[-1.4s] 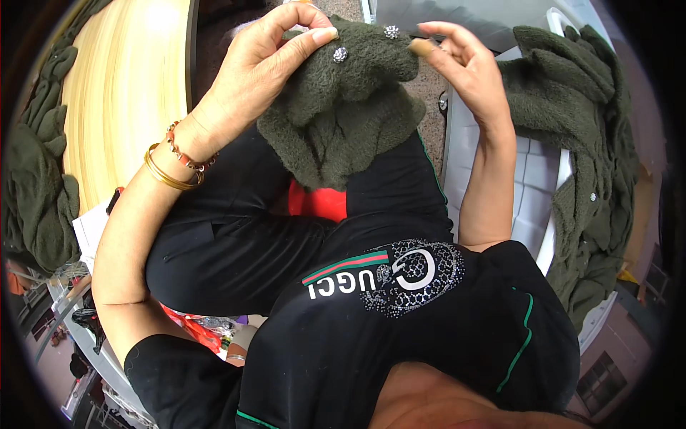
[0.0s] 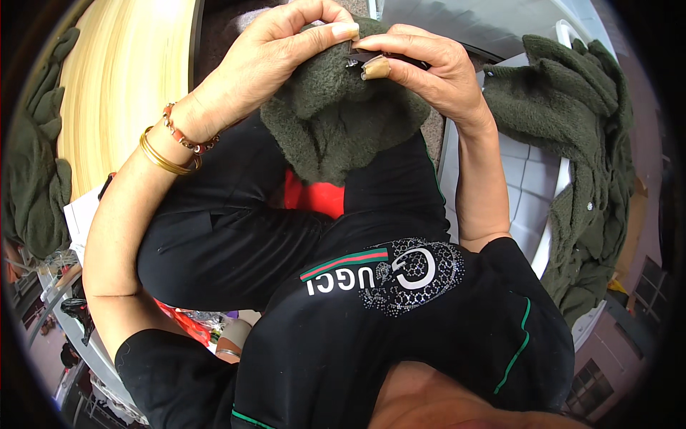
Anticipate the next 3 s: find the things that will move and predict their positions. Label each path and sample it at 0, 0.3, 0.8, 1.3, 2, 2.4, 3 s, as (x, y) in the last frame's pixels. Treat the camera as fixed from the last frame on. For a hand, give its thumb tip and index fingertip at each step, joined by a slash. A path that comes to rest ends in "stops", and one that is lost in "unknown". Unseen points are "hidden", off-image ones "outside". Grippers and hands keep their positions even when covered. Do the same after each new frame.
dark green knit cardigan: (338, 105) (369, 101) (380, 98) (370, 96) (344, 7) hidden hidden
small black thread snips: (384, 57) (393, 60) (443, 46) (396, 109) (583, 79) (523, 90) (532, 101)
left hand: (336, 28)/(348, 31) (330, 24)/(341, 30) (301, 79)/(306, 55) (265, 14)/(272, 2) outside unknown
right hand: (379, 67)/(360, 46) (385, 63)/(367, 45) (431, 52)/(425, 38) (370, 120)/(384, 119) (574, 73)/(548, 32) (493, 76)/(477, 53) (526, 102)/(530, 91)

